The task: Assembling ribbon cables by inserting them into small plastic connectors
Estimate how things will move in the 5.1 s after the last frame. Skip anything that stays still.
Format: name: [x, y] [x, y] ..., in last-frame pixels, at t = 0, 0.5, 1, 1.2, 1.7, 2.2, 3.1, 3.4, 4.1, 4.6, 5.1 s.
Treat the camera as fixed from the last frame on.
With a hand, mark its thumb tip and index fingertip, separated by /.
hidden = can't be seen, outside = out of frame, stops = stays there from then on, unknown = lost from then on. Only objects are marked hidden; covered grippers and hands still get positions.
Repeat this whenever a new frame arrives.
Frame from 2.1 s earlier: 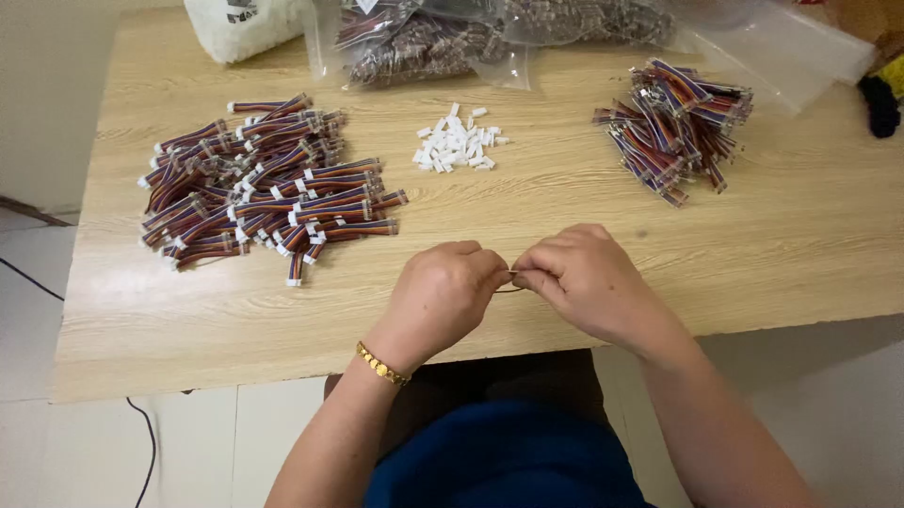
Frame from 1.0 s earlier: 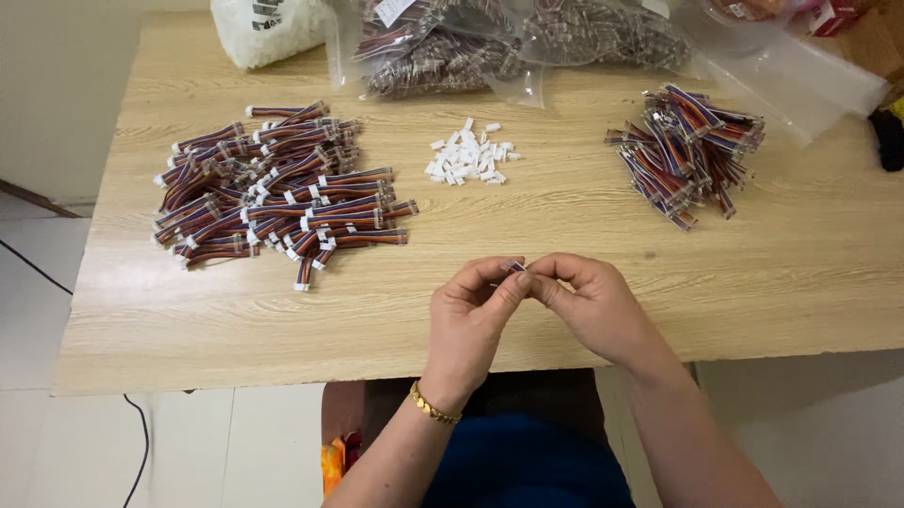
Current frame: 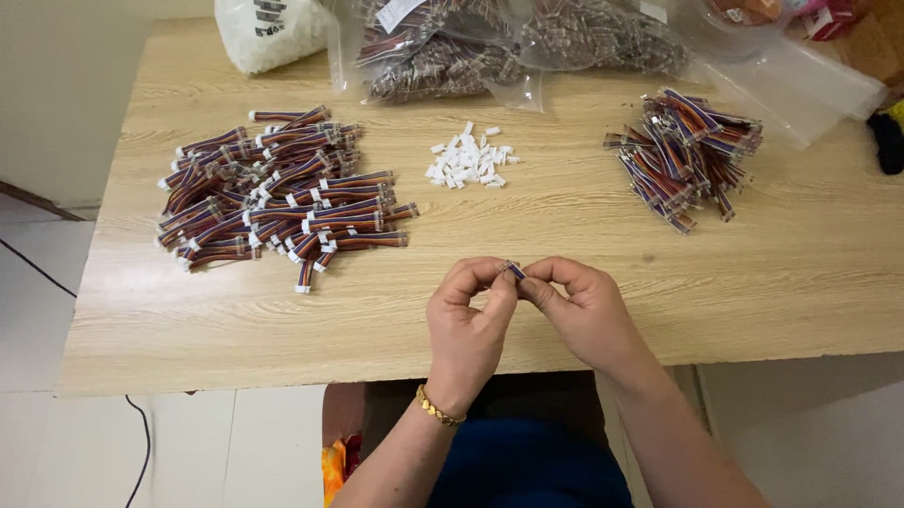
multicolored ribbon cable: [517, 272] [512, 267] [511, 282] [511, 273] [542, 245] [540, 240] [495, 298] [495, 309] [495, 304] stops
small white plastic connector: hidden hidden hidden hidden hidden hidden [470, 287] [471, 295] [480, 299] stops
left hand: [508, 272]/[513, 273] [503, 270]/[509, 268] [504, 263]/[510, 271] [503, 260]/[511, 269] [499, 194]/[496, 179] [495, 201]/[491, 191] [460, 288]/[465, 273] [464, 297]/[474, 278] [469, 298]/[482, 280] stops
right hand: [520, 275]/[513, 282] [513, 275]/[508, 284] [510, 286]/[505, 289] [511, 275]/[503, 282] [540, 246]/[536, 251] [540, 239]/[535, 247] [492, 299]/[492, 307] [496, 314]/[496, 323] [500, 309]/[499, 321] [502, 311]/[503, 320] [505, 309]/[507, 320]

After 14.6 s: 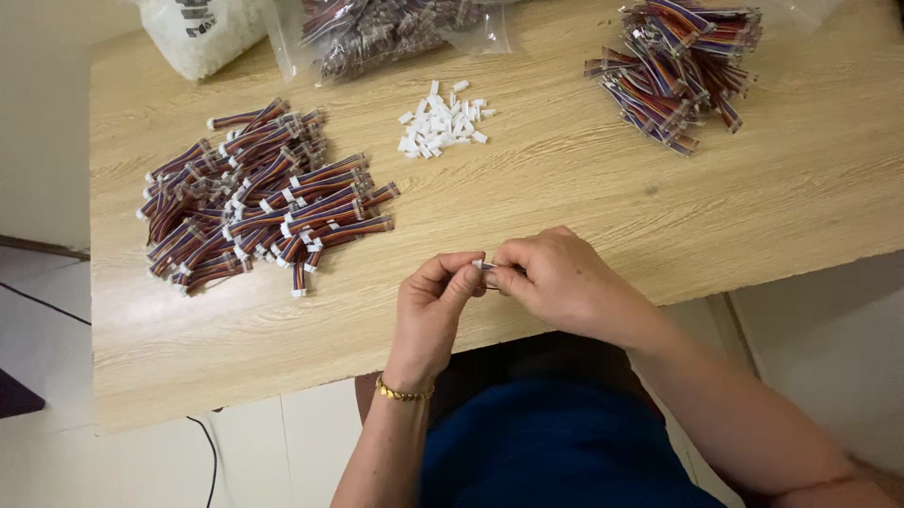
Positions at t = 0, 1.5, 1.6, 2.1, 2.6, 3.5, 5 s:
multicolored ribbon cable: [492, 268] [467, 246] [468, 247] [473, 253] [476, 256] [475, 251] hidden
small white plastic connector: [477, 265] [451, 249] [455, 251] [459, 255] [462, 257] [464, 251] hidden
left hand: [474, 267]/[480, 255] [437, 244]/[454, 238] [439, 247]/[456, 238] [444, 250]/[461, 241] [449, 252]/[465, 243] [453, 249]/[466, 242] [383, 236]/[388, 225]
right hand: [493, 275]/[507, 285] [454, 265]/[465, 261] [461, 261]/[472, 265] [472, 259]/[482, 267] [477, 260]/[485, 268] [464, 259]/[476, 262] [697, 3]/outside

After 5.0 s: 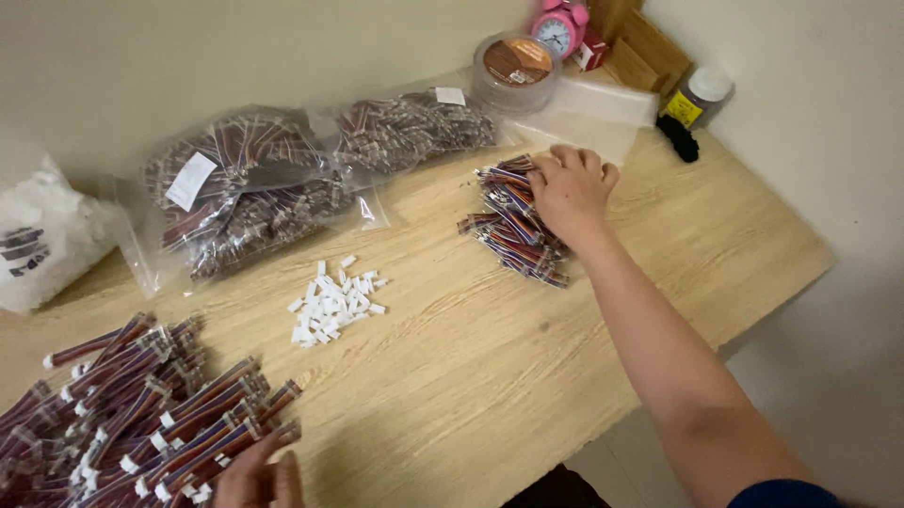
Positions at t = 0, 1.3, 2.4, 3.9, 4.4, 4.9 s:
multicolored ribbon cable: hidden [577, 193] [438, 476] [438, 451] [429, 470] [428, 469]
left hand: [288, 451]/[293, 431] [388, 498]/[381, 469] [437, 504]/[450, 489] [404, 483]/[413, 489] [415, 479]/[417, 474] [416, 476]/[420, 473]
right hand: [533, 171]/[531, 164] [583, 200]/[586, 175] [438, 467]/[425, 431] [457, 444]/[434, 415] [429, 461]/[438, 458] [425, 467]/[438, 468]

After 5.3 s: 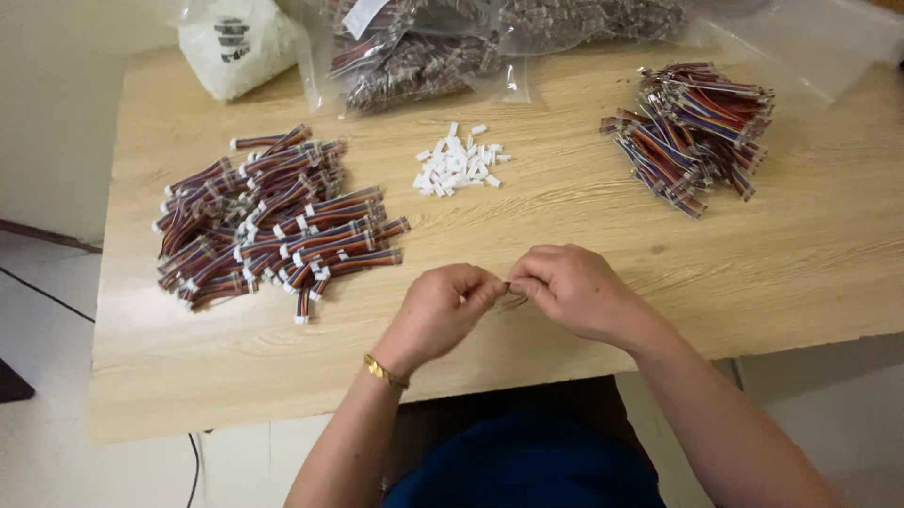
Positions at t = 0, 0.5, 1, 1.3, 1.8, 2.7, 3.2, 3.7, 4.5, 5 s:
multicolored ribbon cable: [510, 289] [560, 233] [546, 238] [506, 288] [482, 330] stops
small white plastic connector: hidden hidden [480, 205] [475, 282] [468, 296] [457, 320] [462, 327] stops
left hand: [497, 289]/[497, 293] [495, 184]/[497, 179] [490, 207]/[494, 197] [463, 277]/[472, 271] [461, 340]/[466, 309] [450, 325]/[454, 297] [452, 326]/[465, 302] [456, 328]/[469, 304] stops
right hand: [514, 282]/[520, 293] [561, 228]/[557, 238] [549, 240]/[548, 249] [509, 286]/[509, 298] [482, 329]/[487, 339] [485, 331]/[491, 343] [480, 341]/[486, 348] [486, 342]/[490, 347] stops

